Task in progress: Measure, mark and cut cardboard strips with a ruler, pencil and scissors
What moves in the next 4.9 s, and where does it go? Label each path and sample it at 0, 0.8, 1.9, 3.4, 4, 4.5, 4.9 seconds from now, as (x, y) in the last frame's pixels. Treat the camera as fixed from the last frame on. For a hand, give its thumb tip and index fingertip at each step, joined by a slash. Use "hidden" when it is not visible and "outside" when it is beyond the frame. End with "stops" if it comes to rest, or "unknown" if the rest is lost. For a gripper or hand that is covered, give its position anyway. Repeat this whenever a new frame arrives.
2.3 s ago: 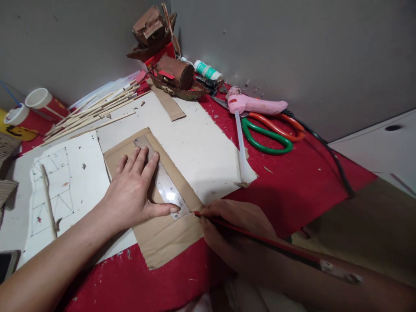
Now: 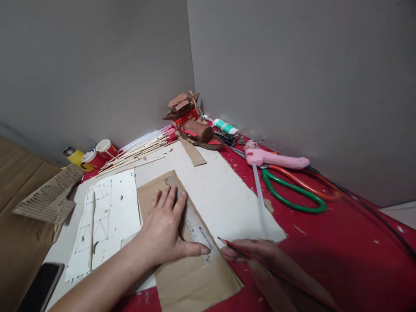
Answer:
red and black pencil: (276, 275) (303, 290) (297, 308) (298, 283) (292, 278) (289, 281) (277, 288)
left hand: (209, 257)/(185, 191) (209, 251)/(187, 191) (206, 251)/(186, 191) (203, 251)/(188, 196) (205, 245)/(188, 193) (205, 247)/(189, 194) unknown
right hand: (245, 257)/(230, 247) (235, 267)/(233, 276) (235, 265)/(233, 273) (235, 263)/(237, 279) (233, 261)/(233, 272) (230, 262)/(228, 275) (226, 271)/(217, 272)

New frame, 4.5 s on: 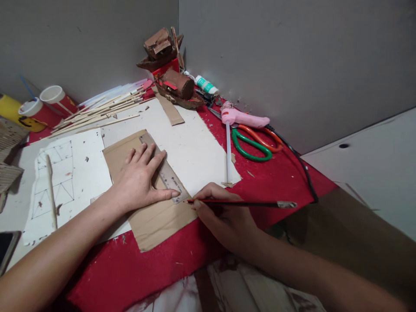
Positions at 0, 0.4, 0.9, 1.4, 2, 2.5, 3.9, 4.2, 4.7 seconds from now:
clear plastic ruler: (163, 169) (163, 169) (164, 170) (164, 169) (152, 179) (137, 208) hidden hidden (114, 200)
red and black pencil: (240, 204) (231, 210) (230, 219) (251, 215) (250, 206) (218, 233) (268, 204) (234, 191) (215, 182)
rectangular cardboard sheet: (150, 191) (150, 191) (150, 191) (150, 191) (150, 191) (150, 191) (129, 130) (133, 145) (153, 156)
right hand: (198, 201)/(196, 209) (194, 208)/(186, 210) (194, 208)/(189, 213) (203, 201)/(202, 208) (207, 186)/(197, 179) (196, 208)/(188, 195) (191, 202)/(186, 175) (175, 198)/(175, 179) (182, 185)/(179, 172)

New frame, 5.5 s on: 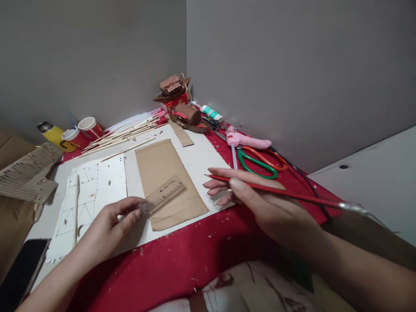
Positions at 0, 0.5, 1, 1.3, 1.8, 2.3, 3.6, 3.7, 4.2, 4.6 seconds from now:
clear plastic ruler: (156, 199) (178, 192) (182, 197) (183, 194) stops
red and black pencil: (280, 192) (273, 178) (260, 186) (260, 185) (262, 187) (265, 196) (268, 219) (267, 217) (245, 210) (240, 212)
left hand: (144, 210)/(149, 207) (165, 196)/(172, 189) (164, 200)/(176, 191) (172, 202)/(180, 190) (183, 194)/(193, 185) stops
right hand: (226, 176)/(208, 172) (226, 165)/(208, 168) (225, 179)/(209, 167) (228, 181)/(211, 170) (226, 183)/(209, 171) (225, 191)/(216, 185) (215, 204)/(204, 198) (215, 202)/(206, 197) (206, 200)/(198, 200) (202, 202)/(195, 201)

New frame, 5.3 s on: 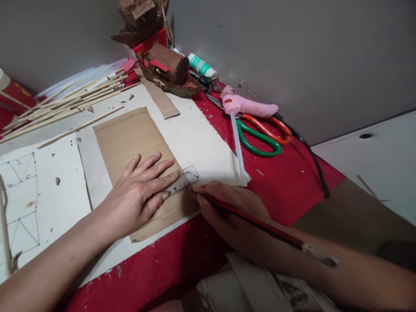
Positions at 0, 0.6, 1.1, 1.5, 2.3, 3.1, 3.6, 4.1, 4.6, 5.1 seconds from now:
clear plastic ruler: (168, 187) (165, 188) (133, 187) (122, 194) (114, 179) (109, 186) (112, 187) (115, 184) (114, 178) (114, 177)
red and black pencil: (260, 224) (319, 234) (271, 223) (251, 227) (245, 226) (239, 224) (216, 217) (193, 211) (177, 195) (177, 195)
rectangular cardboard sheet: (142, 169) (142, 169) (142, 169) (142, 169) (142, 169) (142, 169) (142, 169) (142, 169) (143, 180) (141, 178)
left hand: (164, 191)/(180, 175) (165, 203)/(171, 172) (116, 216)/(119, 193) (102, 228)/(102, 213) (82, 222)/(87, 208) (102, 193)/(94, 172) (123, 191)/(117, 163) (127, 184)/(118, 156) stops
right hand: (199, 201)/(192, 197) (223, 196)/(213, 186) (219, 189)/(200, 177) (208, 197)/(190, 186) (202, 199)/(188, 187) (201, 199)/(186, 190) unknown

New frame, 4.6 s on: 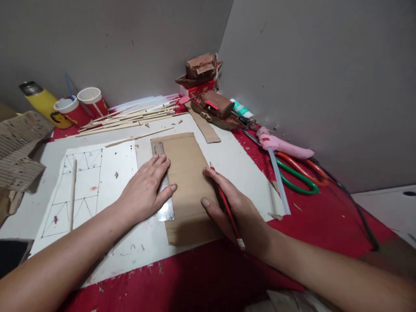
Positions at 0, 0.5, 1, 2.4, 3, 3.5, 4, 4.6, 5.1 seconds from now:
red and black pencil: (226, 205) (227, 205) (259, 246) (223, 254) (235, 259) (244, 257) (251, 209) (256, 210) (245, 222)
right hand: (206, 198)/(204, 169) (206, 195)/(201, 168) (206, 224)/(192, 241) (185, 230)/(185, 243) (193, 228)/(196, 241) (198, 224)/(197, 238) (205, 195)/(198, 193) (209, 202)/(208, 214) (202, 214)/(201, 229)

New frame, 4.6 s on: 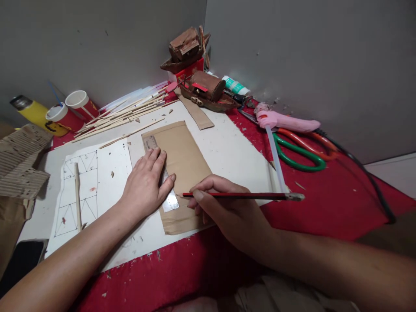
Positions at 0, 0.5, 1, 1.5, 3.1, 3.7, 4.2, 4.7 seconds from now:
red and black pencil: (240, 196) (231, 208) (222, 219) (220, 233) (226, 193) (214, 163) (188, 170) (170, 174)
rectangular cardboard sheet: (181, 174) (181, 174) (181, 174) (181, 174) (181, 174) (175, 177) (92, 179) (103, 180)
left hand: (173, 175)/(165, 153) (173, 175)/(165, 152) (173, 176)/(165, 153) (173, 176)/(166, 153) (152, 180)/(147, 159) (144, 156)/(143, 155) (68, 180)/(60, 167) (79, 191)/(74, 178)
right hand: (194, 193)/(195, 204) (190, 205)/(190, 218) (183, 212)/(187, 224) (181, 219)/(183, 225) (203, 176)/(189, 162) (203, 155)/(198, 140) (184, 173)/(182, 151) (169, 172)/(169, 154)

